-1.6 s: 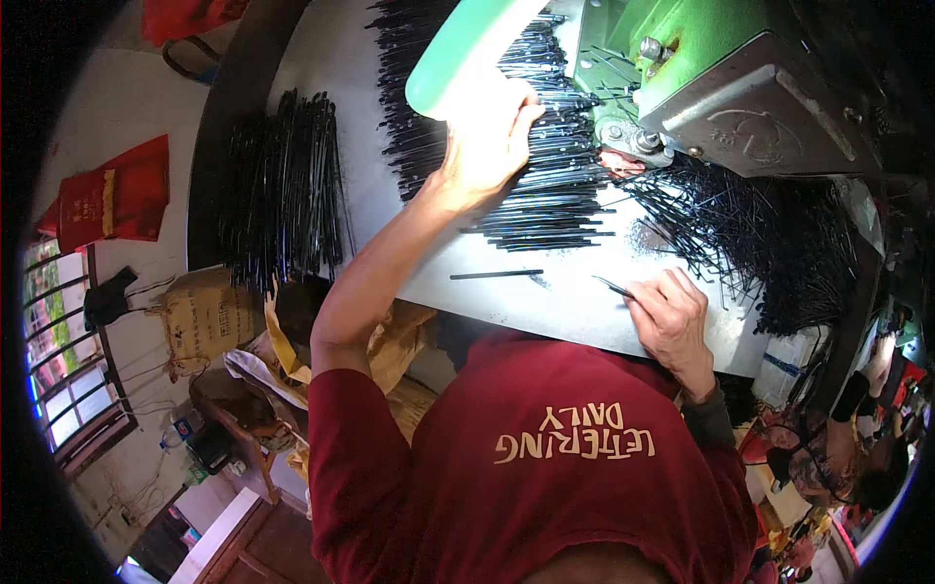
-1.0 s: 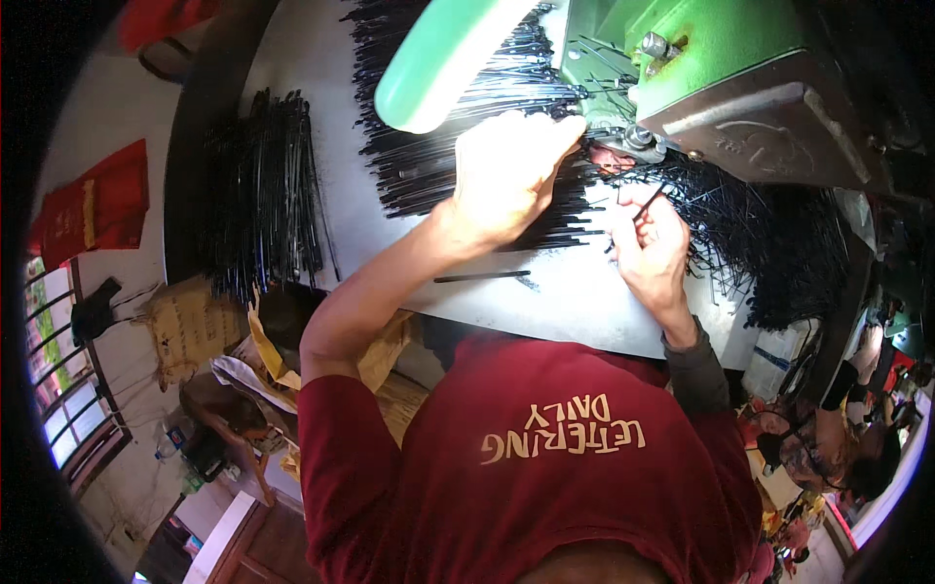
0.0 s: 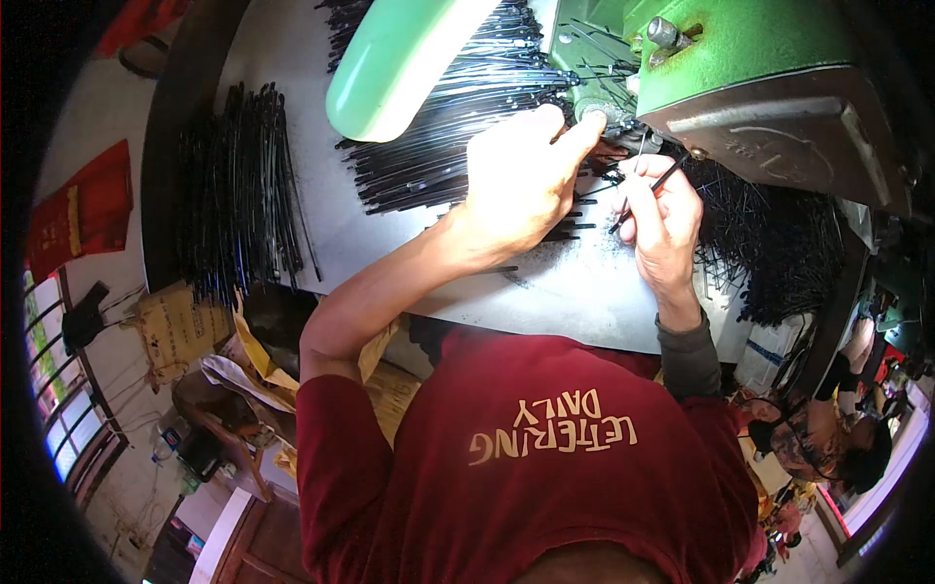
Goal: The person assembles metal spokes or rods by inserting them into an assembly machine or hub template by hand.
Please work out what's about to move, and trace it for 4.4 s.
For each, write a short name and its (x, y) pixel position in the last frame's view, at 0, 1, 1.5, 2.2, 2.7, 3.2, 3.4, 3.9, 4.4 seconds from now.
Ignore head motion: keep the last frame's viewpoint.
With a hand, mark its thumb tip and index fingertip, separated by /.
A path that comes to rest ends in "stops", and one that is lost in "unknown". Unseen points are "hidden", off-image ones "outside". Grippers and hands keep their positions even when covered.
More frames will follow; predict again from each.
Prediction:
short black metal strut: (653, 187) (623, 188) (590, 166) hidden hidden hidden hidden hidden hidden
folding black metal rib: hidden (587, 162) (570, 160) (632, 124) (627, 116) stops
left hand: (568, 145)/(597, 119) (563, 198)/(574, 172) (527, 184)/(543, 195) (579, 99)/(595, 100) (579, 81)/(591, 97) (590, 83)/(599, 99) (590, 86)/(598, 103) (586, 87)/(595, 107) (592, 81)/(600, 94)
right hand: (630, 178)/(623, 168) (643, 173)/(626, 176) (625, 148)/(594, 144) (725, 171)/(701, 140) (718, 165)/(696, 137) stops

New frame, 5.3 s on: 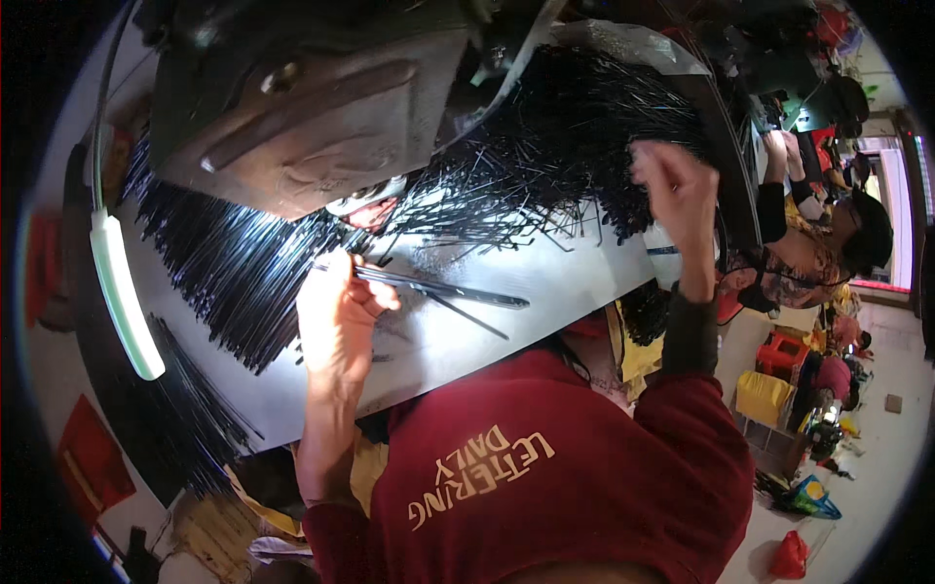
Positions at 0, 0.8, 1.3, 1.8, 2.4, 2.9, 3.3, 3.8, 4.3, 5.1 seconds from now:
folding black metal rib: (427, 285) (390, 316) (378, 302) (377, 312) (377, 304) (380, 301) (375, 292) (386, 286) (391, 269) (220, 382)
long thin black rod: hidden hidden (471, 276) (458, 269) (453, 263) (456, 254) (464, 247) (424, 289) (430, 282) hidden
left hand: (337, 259)/(356, 261) (357, 253)/(363, 265) (379, 223)/(378, 217) (370, 217)/(361, 190) (368, 215)/(365, 183) (373, 210)/(369, 178) (372, 206)/(367, 175) (384, 204)/(368, 187) (380, 184)/(372, 183) (195, 325)/(181, 311)
right hand: (638, 161)/(632, 150) (416, 241)/(395, 218) (396, 206)/(396, 210) (392, 202)/(387, 206) (395, 190)/(389, 191) (401, 181)/(395, 186) (397, 181)/(404, 206) (399, 246)/(410, 286) (400, 224)/(405, 263) (484, 206)/(473, 192)

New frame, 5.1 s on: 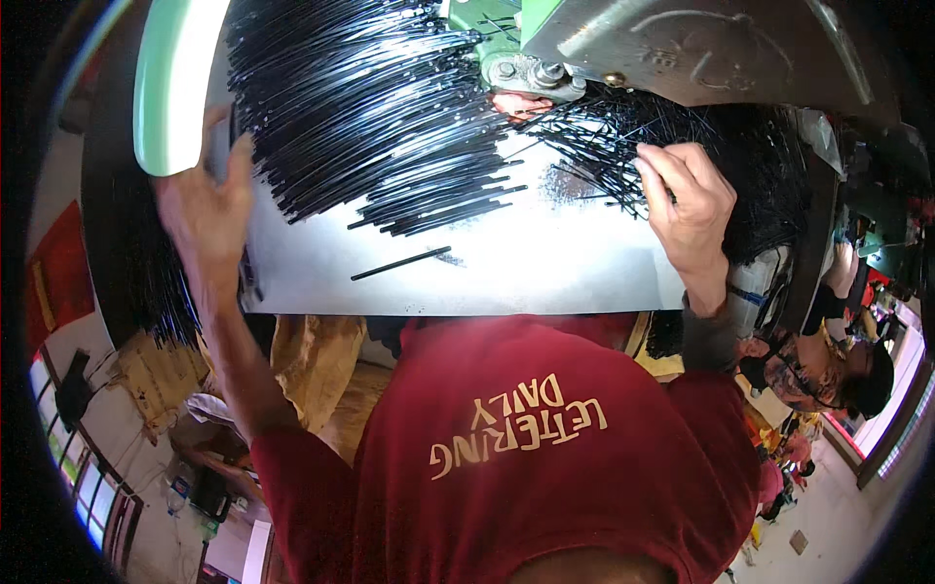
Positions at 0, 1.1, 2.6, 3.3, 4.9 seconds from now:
short black metal strut: (400, 263) (483, 128) hidden hidden (567, 138)
short thin wire: hidden (521, 128) (567, 97) (571, 92) (553, 112)
left hand: (240, 139)/(229, 116) (494, 131)/(501, 106) (548, 91)/(546, 83) (529, 113)/(534, 79) (496, 110)/(515, 75)
right hand: (638, 164)/(640, 147) (548, 136)/(558, 124) (565, 115)/(558, 107) (571, 108)/(563, 100) (546, 135)/(540, 119)

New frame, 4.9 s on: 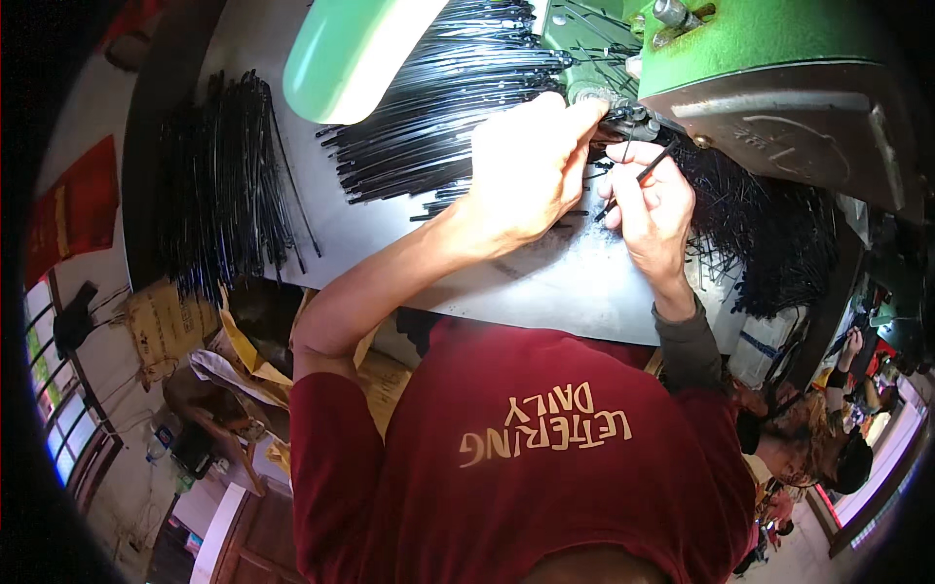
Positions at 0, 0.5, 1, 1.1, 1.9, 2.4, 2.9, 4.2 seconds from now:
short black metal strut: (638, 178) (651, 173) (651, 168) (648, 166) (594, 150) hidden hidden hidden
folding black metal rib: hidden hidden hidden hidden (571, 140) (622, 105) stops
left hand: (577, 137)/(602, 108) (587, 128)/(614, 110) (591, 141)/(619, 106) (588, 142)/(618, 104) (553, 161)/(532, 185) (582, 105)/(594, 102) (576, 78)/(591, 84) (591, 83)/(604, 82)
right hand: (617, 169)/(613, 153) (630, 162)/(622, 145) (629, 160)/(620, 152) (626, 157)/(614, 154) (636, 128)/(597, 129) (723, 153)/(693, 131) (723, 155)/(694, 127) (725, 156)/(701, 127)

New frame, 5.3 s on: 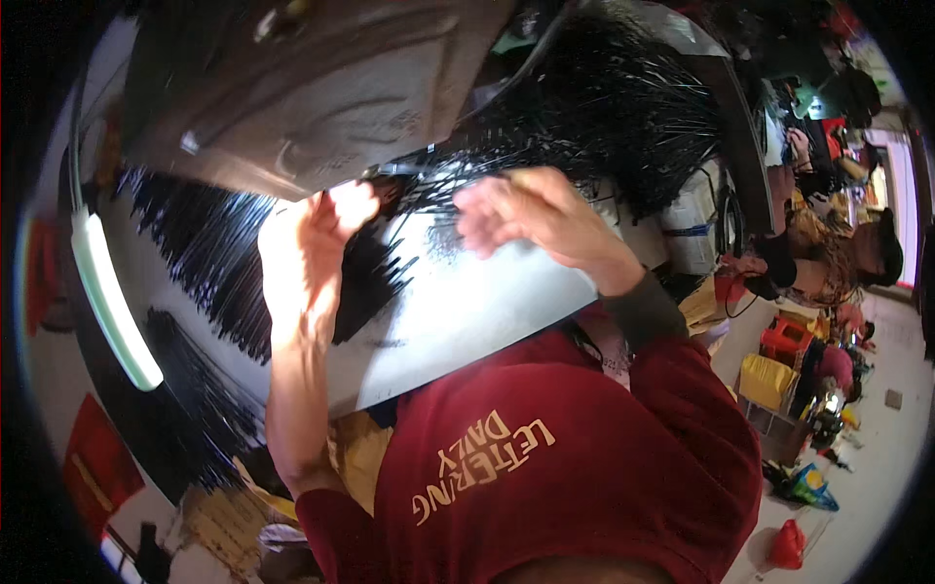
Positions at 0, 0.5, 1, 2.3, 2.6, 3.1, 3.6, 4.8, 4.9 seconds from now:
folding black metal rib: hidden (468, 258) (401, 296) (392, 292) (388, 291) (389, 290) (403, 276) (407, 255) (411, 267)
long thin black rod: hidden hidden hidden (481, 236) (477, 233) (470, 238) (436, 274) (439, 269) (448, 281)
left hand: (308, 197)/(331, 190) (393, 236)/(402, 241) (384, 223)/(389, 228) (387, 184)/(380, 153) (382, 185)/(378, 154) (384, 186)/(385, 150) (397, 180)/(383, 153) (398, 161)/(384, 158) (396, 159)/(386, 157)
right hand: (497, 185)/(473, 202) (666, 130)/(666, 115) (429, 214)/(396, 196) (420, 155)/(406, 169) (418, 153)/(406, 166) (415, 152)/(411, 178) (413, 232)/(418, 270) (411, 212)/(406, 240) (417, 212)/(414, 252)

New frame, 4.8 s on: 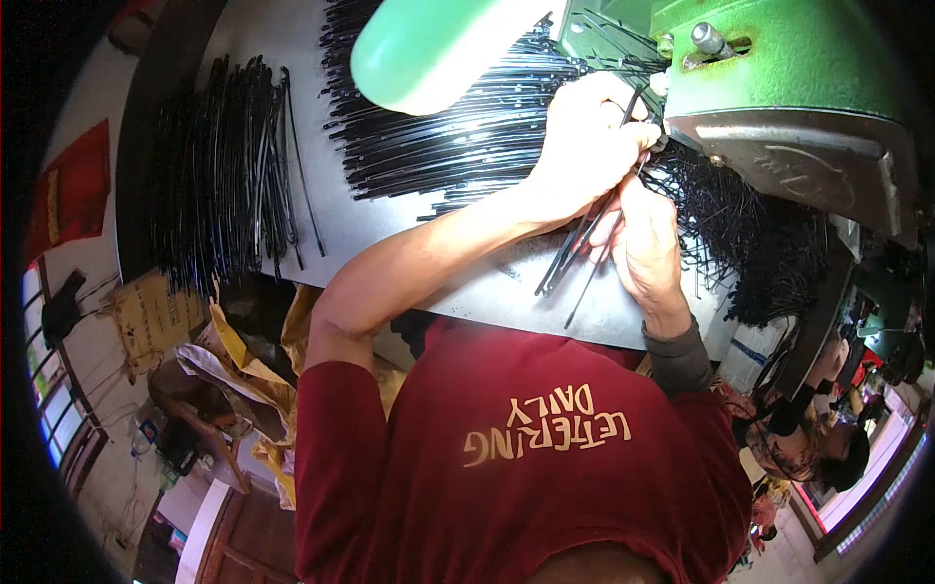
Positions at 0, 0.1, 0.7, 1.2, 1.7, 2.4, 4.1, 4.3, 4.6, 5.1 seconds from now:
folding black metal rib: (592, 210) (588, 222) (438, 197) hidden hidden hidden hidden hidden hidden hidden
short thin wire: hidden hidden hidden hidden (603, 225) (601, 181) (654, 147) stops
short black metal strut: hidden hidden hidden hidden hidden (578, 162) (641, 135) (638, 133) stops
left hand: (649, 137)/(641, 124) (652, 135)/(644, 126) (496, 76)/(485, 68) (511, 243)/(506, 234) (505, 235)/(514, 222) (577, 171)/(587, 153) (597, 145)/(629, 122) (598, 142)/(625, 120) (605, 145)/(630, 121) (609, 134)/(623, 115)
right hand: (627, 182)/(594, 196) (633, 187)/(601, 213) (612, 256)/(613, 245) (691, 225)/(695, 235) (611, 234)/(617, 224) (602, 198)/(593, 193) (648, 167)/(642, 150) unknown

